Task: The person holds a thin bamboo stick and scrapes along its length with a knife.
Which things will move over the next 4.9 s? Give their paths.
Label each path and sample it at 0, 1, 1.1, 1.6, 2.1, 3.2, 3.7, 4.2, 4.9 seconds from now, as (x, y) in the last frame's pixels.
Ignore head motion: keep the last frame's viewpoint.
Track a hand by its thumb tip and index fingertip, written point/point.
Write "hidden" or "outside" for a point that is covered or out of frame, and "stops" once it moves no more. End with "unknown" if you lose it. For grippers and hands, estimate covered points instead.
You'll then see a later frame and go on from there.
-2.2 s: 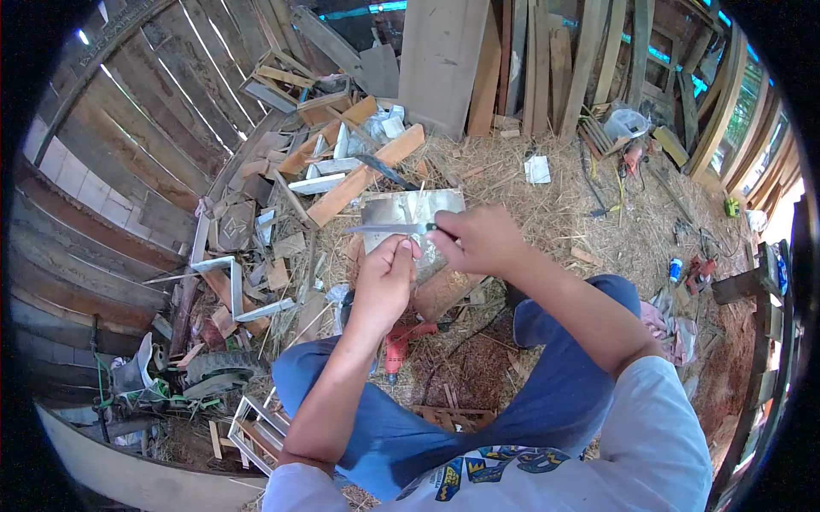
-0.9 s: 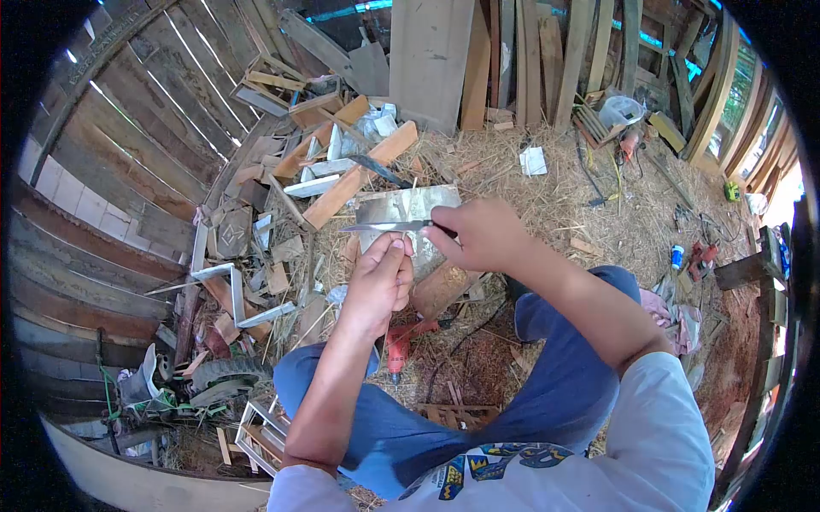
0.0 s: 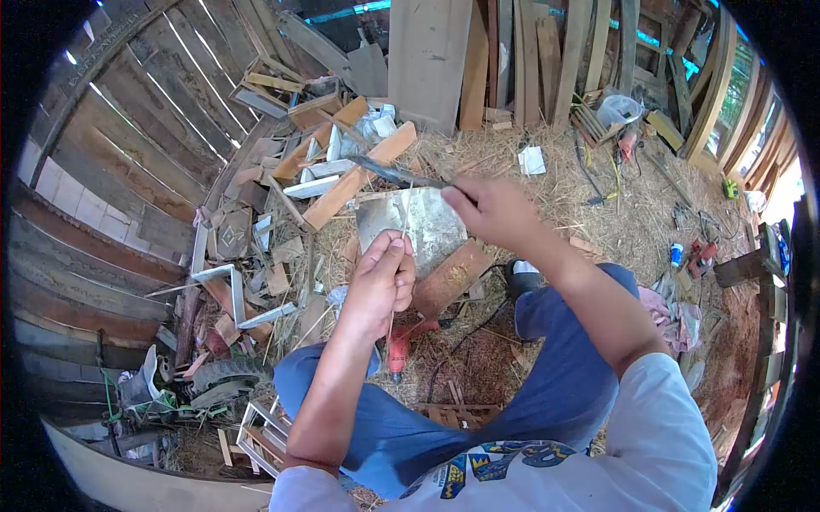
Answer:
knife with black handle: (413, 179) (394, 218) (398, 217) (410, 183) (392, 224) (408, 191) (399, 216) (419, 175) (398, 220)
right hand: (448, 193)/(460, 197) (428, 226)/(447, 222) (429, 218)/(449, 217) (435, 198)/(453, 200) (426, 233)/(445, 230) (437, 199)/(458, 198) (436, 214)/(451, 216) (446, 184)/(459, 193) (429, 227)/(447, 224)

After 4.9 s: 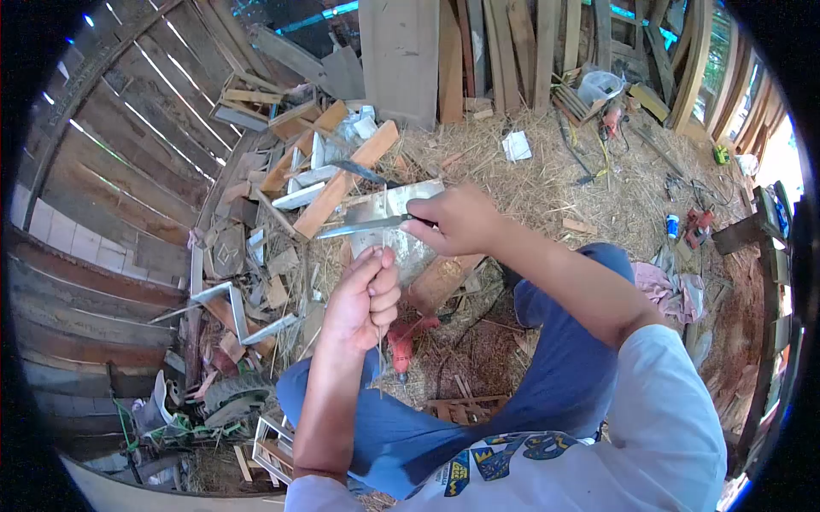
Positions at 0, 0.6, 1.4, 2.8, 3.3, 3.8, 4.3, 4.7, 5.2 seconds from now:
knife with black handle: (378, 224) (409, 160) (412, 164) (411, 176) (430, 131) (431, 121) (402, 174) (403, 179) (389, 219)
thin bamboo stick: (383, 256) (388, 246) (384, 230) (351, 221) (405, 184) (415, 187) (385, 170) (381, 168) (374, 157)
left hand: (381, 252)/(384, 261) (389, 248)/(395, 258) (388, 243)/(388, 241) (362, 223)/(365, 222) (412, 250)/(421, 249) (421, 252)/(428, 247) (399, 243)/(410, 238) (396, 243)/(407, 238) (383, 238)/(396, 241)
right hand: (409, 228)/(428, 223) (409, 184)/(417, 197) (423, 200)/(434, 203) (397, 226)/(405, 232) (416, 175)/(415, 182) (414, 170)/(418, 174) (418, 183)/(423, 205) (415, 193)/(428, 213) (417, 224)/(438, 222)

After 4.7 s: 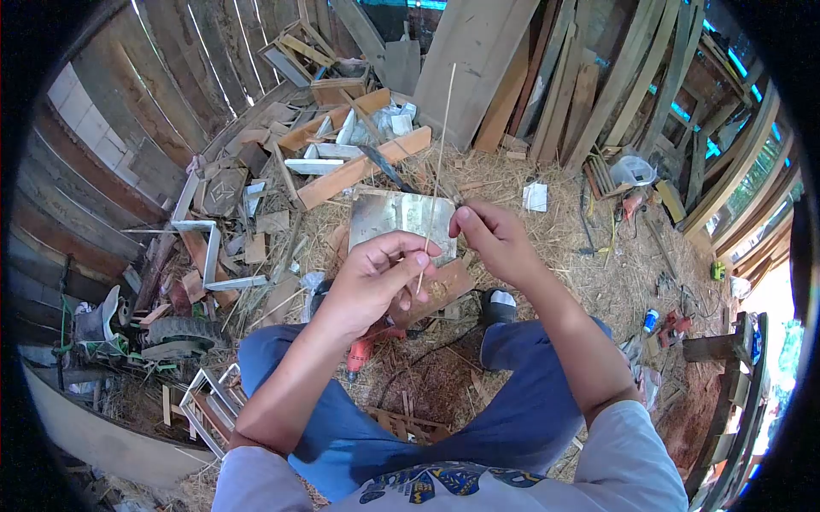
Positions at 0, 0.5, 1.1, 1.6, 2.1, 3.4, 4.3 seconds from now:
knife with black handle: (450, 195) (420, 228) (413, 238) (410, 233) (405, 242) (424, 188) (425, 215)
left hand: (425, 255)/(434, 253) (414, 245)/(423, 252) (410, 245)/(420, 260) (408, 246)/(420, 264) (408, 256)/(417, 276) stops
right hand: (458, 213)/(458, 236) (448, 243)/(464, 248) (438, 253)/(462, 252) (439, 244)/(467, 242) (438, 243)/(462, 240) (453, 210)/(477, 214) (445, 237)/(470, 238)

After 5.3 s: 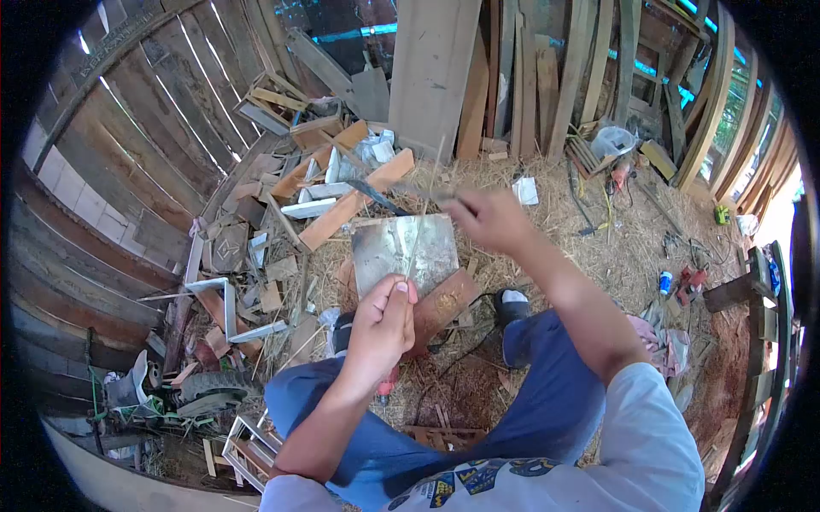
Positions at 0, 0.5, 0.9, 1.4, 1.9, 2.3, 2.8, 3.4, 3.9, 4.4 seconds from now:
knife with black handle: (429, 195) (394, 260) (394, 250) (398, 243) (395, 254) (429, 195) (451, 153) (463, 166) (462, 174) (404, 258)
thin bamboo stick: (425, 207) (409, 205) (406, 207) (410, 213) (412, 217) (428, 231) (421, 209) (455, 216) (459, 219) (423, 206)
left hand: (404, 284)/(415, 301) (395, 280)/(406, 293) (389, 275)/(399, 291) (392, 287)/(398, 301) (392, 283)/(397, 299) (400, 289)/(405, 304) (401, 287)/(408, 297) (420, 279)/(427, 288) (435, 278)/(442, 289) (409, 270)/(418, 282)
right hand: (444, 208)/(462, 212) (423, 269)/(441, 265) (424, 253)/(447, 250) (423, 258)/(442, 256) (420, 261)/(442, 259) (448, 208)/(460, 214) (454, 179)/(451, 202) (455, 193)/(459, 212) (452, 203)/(458, 221) (432, 261)/(449, 257)

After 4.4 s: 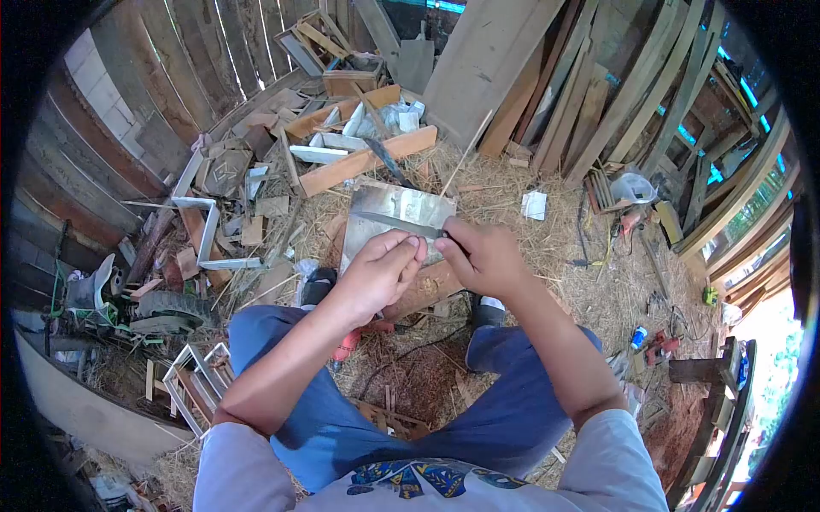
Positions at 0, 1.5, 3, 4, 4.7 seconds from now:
knife with black handle: (413, 228) (413, 220) (429, 194) (447, 175) (518, 145)
thin bamboo stick: (451, 180) (445, 176) (445, 181) (452, 201) (452, 199)
left hand: (416, 241)/(422, 256) (409, 243)/(413, 263) (410, 248)/(412, 267) (411, 258)/(411, 277) (405, 270)/(407, 287)
right hand: (441, 239)/(458, 241) (444, 235)/(462, 237) (455, 217)/(474, 221) (478, 201)/(487, 206) (513, 172)/(495, 192)

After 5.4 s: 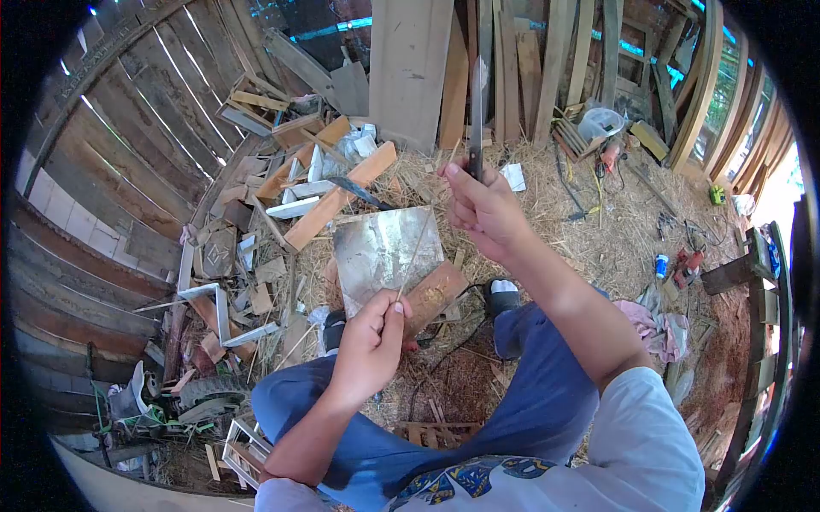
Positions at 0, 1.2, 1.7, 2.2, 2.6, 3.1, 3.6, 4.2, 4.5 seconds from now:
knife with black handle: (477, 125) (475, 131) (439, 155) (360, 262) (359, 267) (369, 244) (382, 218) (418, 157) (434, 149)
thin bamboo stick: (428, 219) (426, 226) (411, 227) (367, 220) (365, 221) (369, 230) (371, 237) (384, 240) (408, 236)
left hand: (402, 307)/(412, 318) (399, 305)/(409, 313) (394, 287)/(411, 296) (359, 273)/(372, 283) (359, 278)/(371, 289) (358, 280)/(368, 295) (361, 285)/(368, 300) (373, 288)/(382, 303) (393, 294)/(399, 309)
right hand: (451, 167)/(452, 173) (445, 172)/(450, 180) (414, 204)/(417, 210) (391, 267)/(417, 260) (393, 272)/(419, 263) (400, 252)/(424, 247) (411, 229)/(433, 228) (417, 193)/(414, 216) (423, 192)/(423, 199)

